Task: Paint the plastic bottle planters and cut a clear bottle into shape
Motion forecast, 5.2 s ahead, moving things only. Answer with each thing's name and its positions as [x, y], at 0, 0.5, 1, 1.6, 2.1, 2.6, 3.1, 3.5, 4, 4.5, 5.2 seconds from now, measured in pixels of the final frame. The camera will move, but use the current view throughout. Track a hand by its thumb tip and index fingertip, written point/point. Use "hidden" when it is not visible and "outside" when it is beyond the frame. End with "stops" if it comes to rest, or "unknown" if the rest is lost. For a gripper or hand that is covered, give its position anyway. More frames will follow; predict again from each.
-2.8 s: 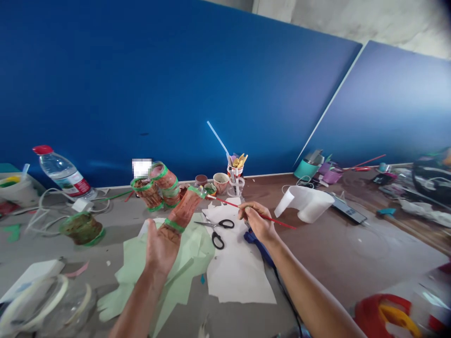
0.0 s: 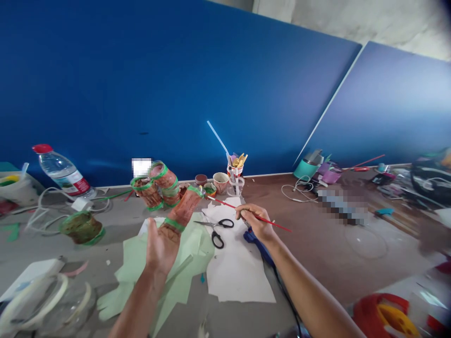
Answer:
brown painted bottle planter with green bands: [185, 208] [186, 210] [199, 213] [211, 219] [212, 220] [214, 218] [207, 217] [200, 213] [193, 210] [190, 210] [190, 209]
red paintbrush: [249, 213] [249, 215] [247, 219] [245, 216] [243, 213] [243, 211] [253, 205] [256, 212] [256, 218] [253, 219] [257, 221]
left hand: [152, 217]/[176, 207] [153, 218]/[175, 209] [168, 217]/[190, 210] [184, 218]/[207, 216] [186, 220]/[209, 217] [182, 221]/[209, 218] [175, 217]/[203, 215] [168, 216]/[195, 211] [161, 214]/[188, 206] [158, 215]/[185, 205] [159, 216]/[183, 206]
right hand: [242, 212]/[235, 212] [242, 212]/[235, 212] [239, 210]/[236, 202] [237, 212]/[237, 201] [237, 212]/[237, 200] [239, 210]/[238, 199] [248, 208]/[247, 198] [253, 209]/[247, 203] [249, 211]/[241, 212] [247, 211]/[239, 218] [249, 211]/[242, 219]

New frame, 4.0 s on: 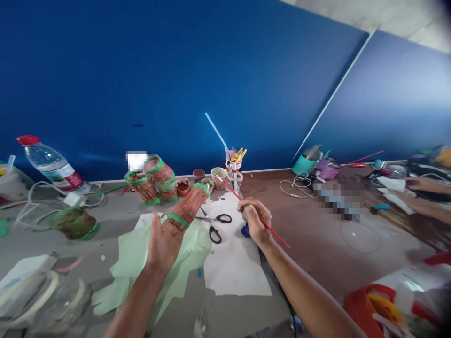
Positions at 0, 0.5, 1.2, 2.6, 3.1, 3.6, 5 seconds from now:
red paintbrush: [254, 213] [251, 214] [255, 216] [256, 210] [262, 208] [261, 207] [257, 207]
left hand: [157, 209]/[185, 201] [154, 210]/[182, 200] [154, 211]/[180, 201] [184, 224]/[191, 212] [191, 229]/[191, 217] unknown
right hand: [247, 207]/[239, 208] [245, 207]/[237, 213] [247, 206]/[239, 214] [254, 200]/[246, 211] [261, 196]/[252, 210] [260, 197]/[251, 211] [255, 198]/[248, 212]

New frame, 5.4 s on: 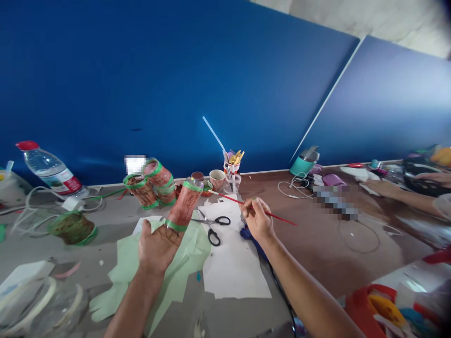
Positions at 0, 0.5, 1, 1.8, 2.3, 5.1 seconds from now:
left hand: [149, 221]/[168, 217] [149, 221]/[167, 218] [149, 222]/[166, 216] [147, 222]/[165, 217] [147, 220]/[169, 215] [179, 229]/[185, 217]

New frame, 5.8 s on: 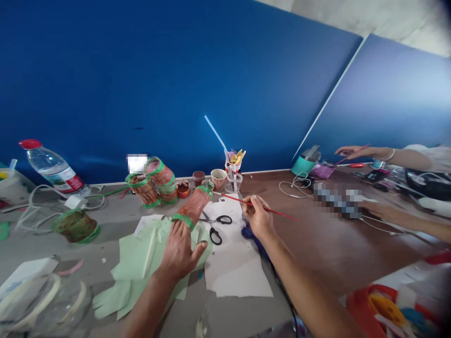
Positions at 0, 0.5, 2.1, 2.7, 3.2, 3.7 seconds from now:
brown painted bottle planter with green bands: [194, 207] [196, 206] hidden hidden [180, 207] [180, 209]

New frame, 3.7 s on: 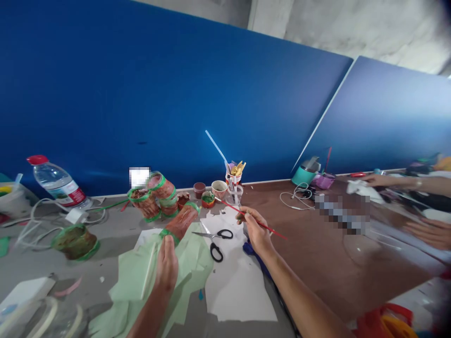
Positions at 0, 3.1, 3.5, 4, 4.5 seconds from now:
left hand: [168, 237]/[171, 229] [156, 236]/[168, 231] stops
right hand: [246, 214]/[241, 210] [248, 223]/[243, 222] stops

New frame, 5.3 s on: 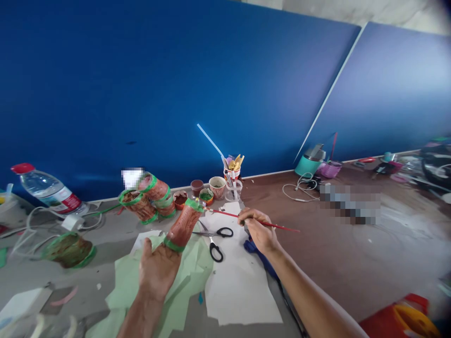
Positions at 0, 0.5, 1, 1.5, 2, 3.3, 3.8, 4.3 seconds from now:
brown painted bottle planter with green bands: [184, 225] [183, 224] [183, 224] [191, 231] [201, 236] [202, 236] [207, 237] [210, 232]
red paintbrush: [254, 221] [253, 219] [257, 217] [262, 215] [246, 228] [245, 226] [250, 224] [248, 221]
left hand: [152, 240]/[165, 232] [148, 239]/[166, 228] [149, 239]/[169, 228] [149, 235]/[175, 228] [158, 243]/[187, 231] [168, 243]/[184, 233] [192, 254]/[198, 247] [177, 243]/[179, 229]
right hand: [248, 220]/[242, 222] [248, 220]/[242, 220] [251, 218]/[247, 217] [256, 208]/[247, 205] [236, 234]/[228, 213] [231, 229]/[226, 215] [236, 228]/[229, 215] [238, 226]/[232, 213]

